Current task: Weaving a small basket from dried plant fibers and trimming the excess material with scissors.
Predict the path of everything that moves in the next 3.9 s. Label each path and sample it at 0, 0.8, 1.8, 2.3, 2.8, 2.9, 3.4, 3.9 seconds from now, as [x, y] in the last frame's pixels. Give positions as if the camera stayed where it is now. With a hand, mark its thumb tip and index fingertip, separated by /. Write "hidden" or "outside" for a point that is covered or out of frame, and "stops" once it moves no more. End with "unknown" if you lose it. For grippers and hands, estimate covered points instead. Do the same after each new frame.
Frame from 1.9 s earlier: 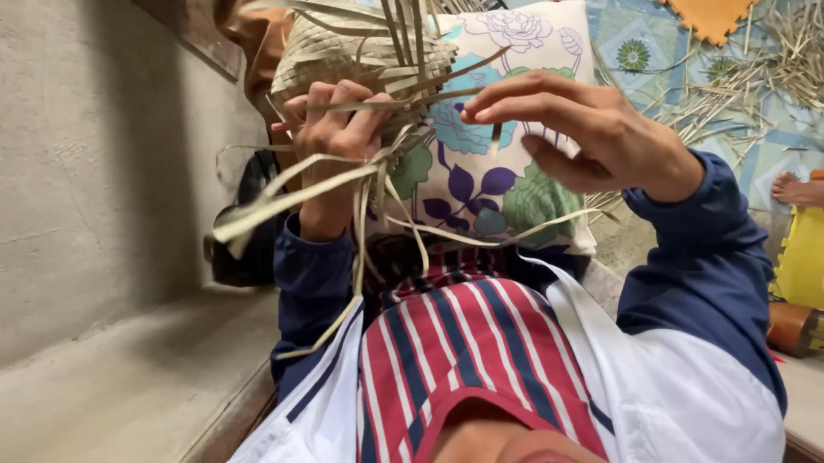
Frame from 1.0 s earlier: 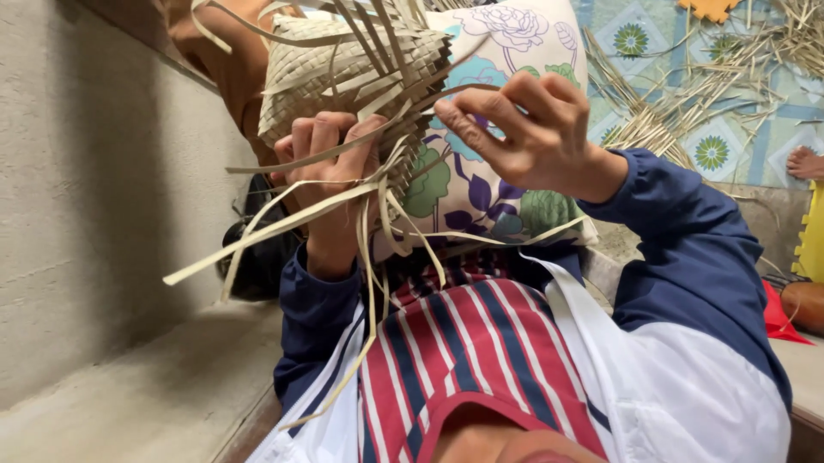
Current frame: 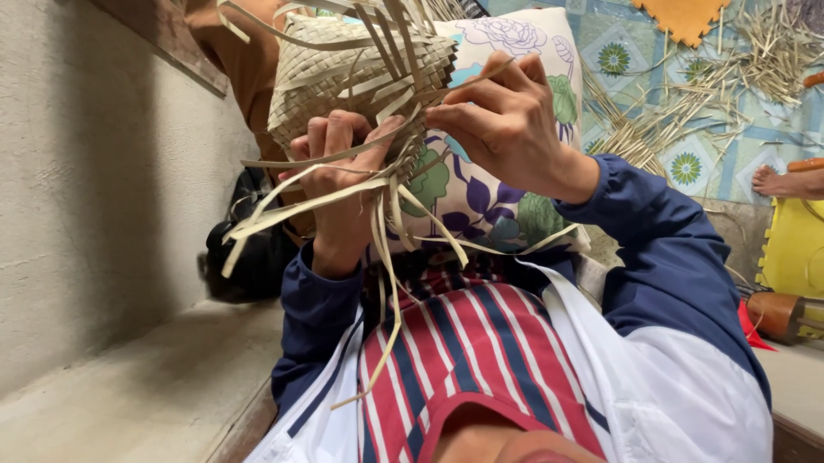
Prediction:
left hand: [406, 143]/[402, 112] [389, 158]/[399, 124] [409, 178]/[403, 153] [402, 161]/[407, 150] [421, 173]/[406, 149] [389, 189]/[383, 146] [383, 127]/[374, 103] [371, 148]/[382, 145]
right hand: [427, 122]/[434, 116] [426, 124]/[426, 118] [399, 99]/[403, 95] [436, 124]/[445, 107] [418, 110]/[421, 98] [420, 109]/[424, 95] [397, 118]/[415, 117] [394, 118]/[405, 113]

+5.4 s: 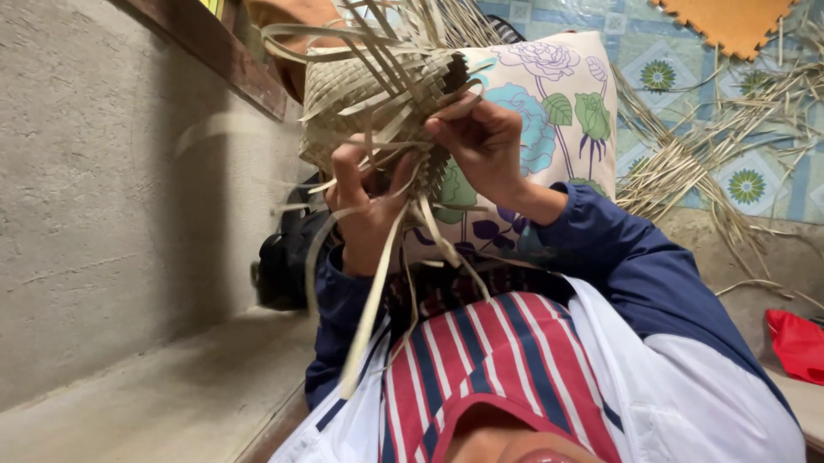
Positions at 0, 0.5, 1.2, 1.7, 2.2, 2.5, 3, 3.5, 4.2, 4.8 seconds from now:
small woven straw basket: [380, 113] [381, 111] [383, 106] [361, 87] [371, 105] [382, 101] [375, 102] [371, 90] [372, 40] [363, 41]
thin red-handled tool: hidden hidden hidden hidden [204, 62] [208, 75] [209, 80] [208, 94] [257, 145] [236, 120]
left hand: [422, 151]/[380, 134] [414, 155]/[378, 131] [392, 139]/[334, 109] [327, 26]/outside [345, 88]/[347, 70] [335, 77]/[340, 88] [336, 70]/[337, 84] [330, 82]/[336, 85] [357, 94]/[375, 63] [347, 70]/[358, 52]
right hand: [426, 127]/[433, 122] [424, 131]/[453, 124] [403, 151]/[427, 96] [365, 82]/[345, 62] [410, 130]/[376, 65] [396, 115]/[393, 103] [395, 115]/[394, 67] [398, 112]/[397, 55] [395, 71]/outside [391, 74]/outside

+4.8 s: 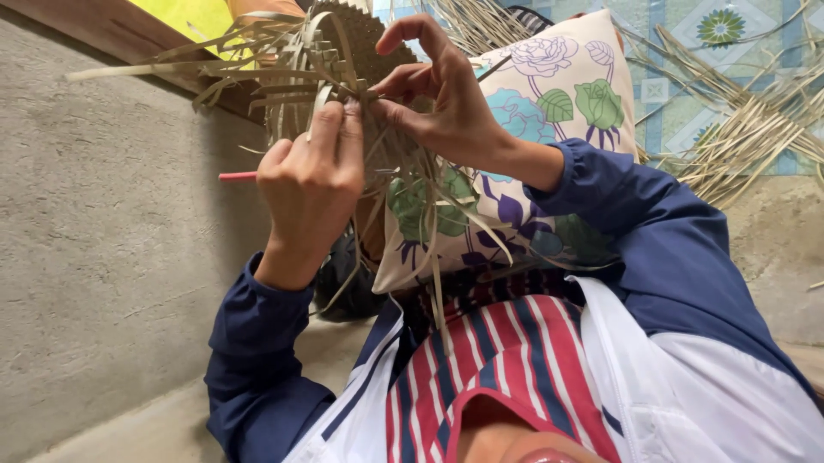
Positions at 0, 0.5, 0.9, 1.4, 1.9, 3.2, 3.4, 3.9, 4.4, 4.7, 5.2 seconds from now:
small woven straw basket: [345, 93] [343, 89] [345, 100] [347, 110] [354, 119] [315, 91] [349, 104] [362, 113] [357, 110] [363, 115] [372, 101]
thin red-handled tool: [247, 176] [301, 195] [327, 205] [337, 207] hidden hidden hidden hidden hidden hidden hidden
left hand: [336, 118]/[341, 103] [380, 168]/[381, 161] [406, 205]/[411, 194] [417, 234]/[407, 232] [421, 242]/[425, 233] [367, 177]/[344, 132] [308, 163]/[299, 143] [352, 124]/[344, 118] [358, 162]/[352, 162] [282, 153]/[288, 140] [287, 105]/[270, 66]
right hand: [376, 114]/[385, 47] [387, 102]/[397, 38] [382, 104]/[394, 78] [382, 116]/[372, 103] [374, 111]/[373, 47] [378, 100]/[362, 76] [394, 98]/[350, 86] [360, 79]/[322, 75] [403, 112]/[382, 107] [510, 367]/[435, 382] [559, 323]/[448, 331]

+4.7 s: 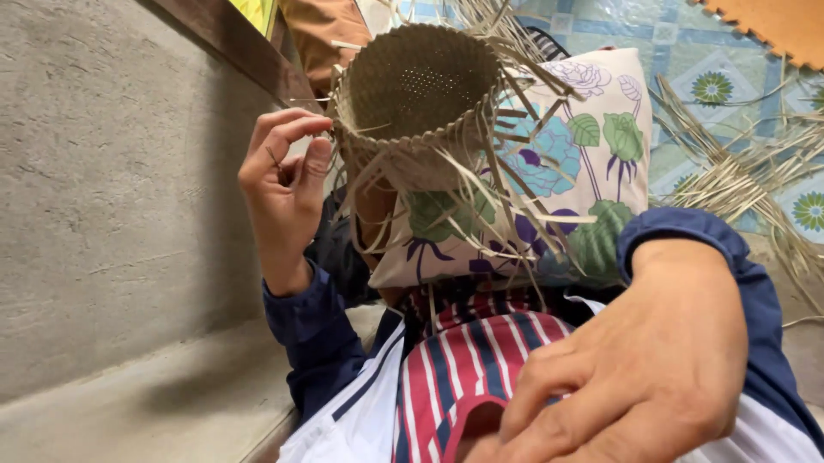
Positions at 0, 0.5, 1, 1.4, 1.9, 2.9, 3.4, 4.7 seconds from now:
small woven straw basket: [415, 105] [418, 93] [406, 116] [411, 105] [421, 94] [470, 72] hidden [486, 134]
left hand: [324, 130]/[330, 117] [336, 81]/[317, 37] [358, 81]/[366, 55] [360, 114]/[362, 103] [388, 132]/[399, 120] [359, 186]/[355, 187] [418, 298]/[411, 299] [478, 263]/[471, 212]
right hand: [583, 389]/[521, 399] [610, 348]/[514, 344] [399, 125]/[411, 77] [443, 165]/[429, 125] [484, 71]/[475, 60] [510, 39]/[503, 41] unknown

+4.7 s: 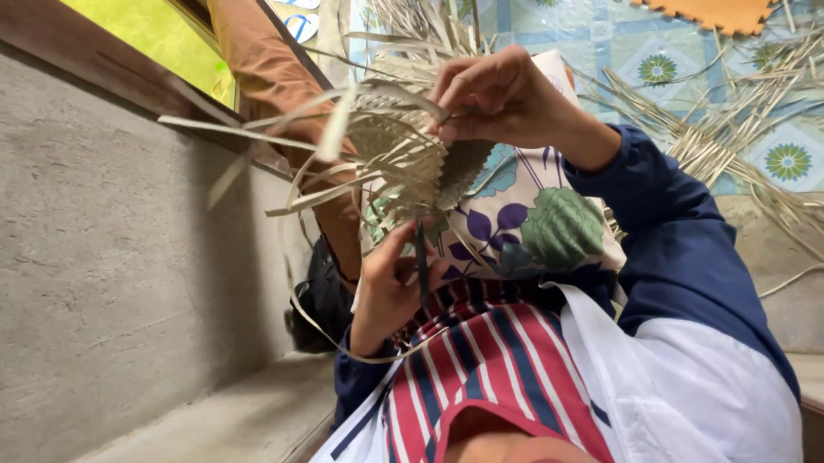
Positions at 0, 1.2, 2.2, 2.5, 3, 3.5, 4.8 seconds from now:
small woven straw basket: [415, 148] [433, 148] [438, 132] [400, 136] [407, 128] [411, 129] [410, 142]
black-handled scissors: [420, 244] [379, 385] [386, 216] [399, 203] [394, 182] [398, 182] [402, 193]
left hand: [442, 268]/[425, 221] [387, 374]/[375, 348] [440, 259]/[417, 224] [425, 217]/[399, 169] [417, 203]/[397, 159] [416, 201]/[405, 165] [424, 214]/[406, 168]
right hand: [445, 141]/[444, 129] [453, 95]/[454, 77] [447, 56]/[436, 45] [411, 105]/[408, 106] [399, 128]/[399, 131] [399, 126]/[399, 130] [409, 131]/[409, 127]

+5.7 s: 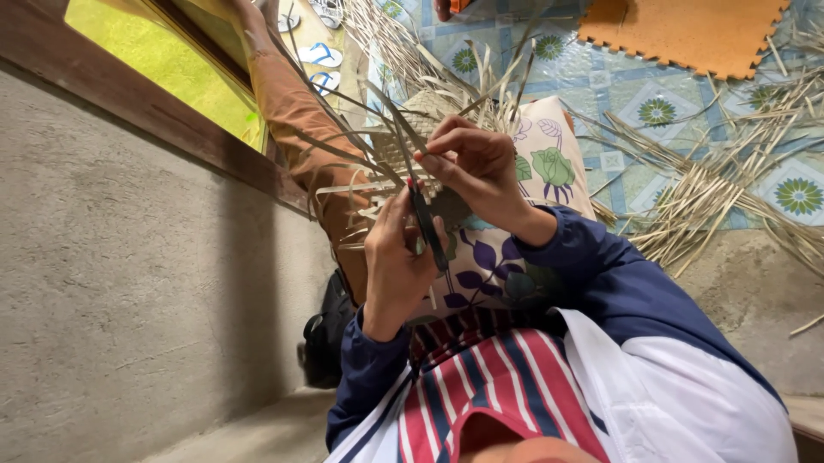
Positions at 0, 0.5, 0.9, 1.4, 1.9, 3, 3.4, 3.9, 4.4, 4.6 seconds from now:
small woven straw basket: [425, 157] [425, 157] [428, 161] [447, 167] [451, 162] [438, 170] [439, 169] [439, 173] [421, 206] [425, 201]
black-handled scissors: [416, 195] [417, 193] [391, 191] [408, 190] [368, 198] [414, 271] [442, 248] [430, 268] [419, 223] [408, 232]
left hand: [434, 216]/[420, 174] [435, 217]/[423, 176] [423, 208]/[405, 179] [428, 217]/[407, 181] [415, 217]/[389, 189] [437, 274]/[409, 247] [457, 271]/[439, 241] [454, 295]/[444, 258] [429, 236]/[398, 206] [437, 237]/[406, 213]
right hand: [421, 161]/[422, 157] [422, 155]/[422, 150] [430, 148]/[429, 144] [466, 131]/[479, 108] [465, 151]/[480, 132] [445, 177]/[444, 135] [454, 183]/[433, 124] [457, 182]/[421, 117] [442, 193]/[381, 130] [434, 194]/[391, 121]

